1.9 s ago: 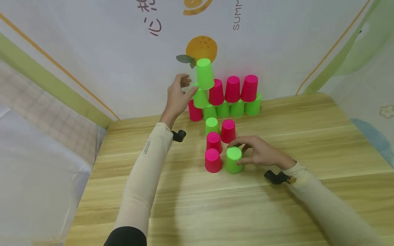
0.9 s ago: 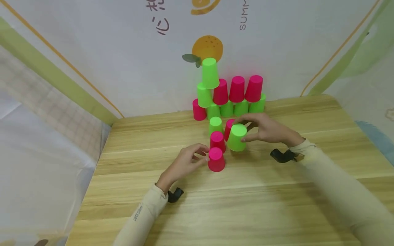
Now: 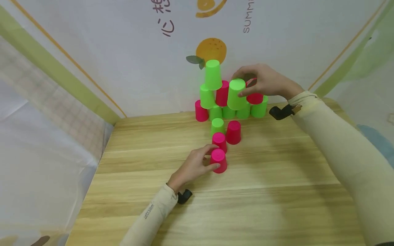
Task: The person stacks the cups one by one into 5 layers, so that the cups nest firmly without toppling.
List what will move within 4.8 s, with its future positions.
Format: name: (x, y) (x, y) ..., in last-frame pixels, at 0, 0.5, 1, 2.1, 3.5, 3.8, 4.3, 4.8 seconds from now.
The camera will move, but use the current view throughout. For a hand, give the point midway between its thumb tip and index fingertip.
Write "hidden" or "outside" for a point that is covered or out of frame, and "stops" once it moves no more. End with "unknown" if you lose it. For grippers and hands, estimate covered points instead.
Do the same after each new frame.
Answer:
green plastic cup: (236, 94) (234, 75) stops
pink plastic cup: (219, 161) (219, 161) (218, 162) (226, 126) (259, 71) (258, 70) (253, 70) (253, 70)
left hand: (217, 157) (217, 159) (216, 160) (224, 123) (257, 64) (252, 64) (248, 64) (215, 113)
right hand: (232, 89) (229, 66) (229, 63) (253, 97) (249, 131) (247, 133) (239, 127) (230, 128)

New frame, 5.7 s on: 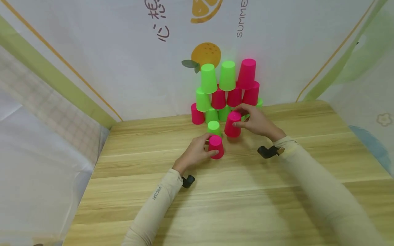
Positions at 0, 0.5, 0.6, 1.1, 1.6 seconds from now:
pink plastic cup: (233, 124) (238, 100) (238, 95) (238, 69) (241, 48)
right hand: (230, 118) (236, 92) (236, 86) (236, 56) (237, 33)

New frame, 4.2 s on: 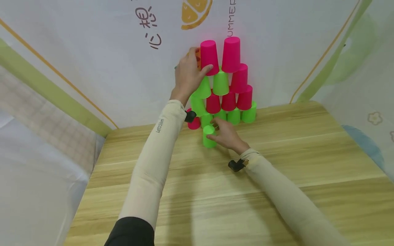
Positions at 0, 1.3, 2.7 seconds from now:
green plastic cup: (209, 136) (213, 124) (220, 22)
left hand: (202, 57) (185, 143) (187, 174)
right hand: (205, 130) (209, 119) (213, 4)

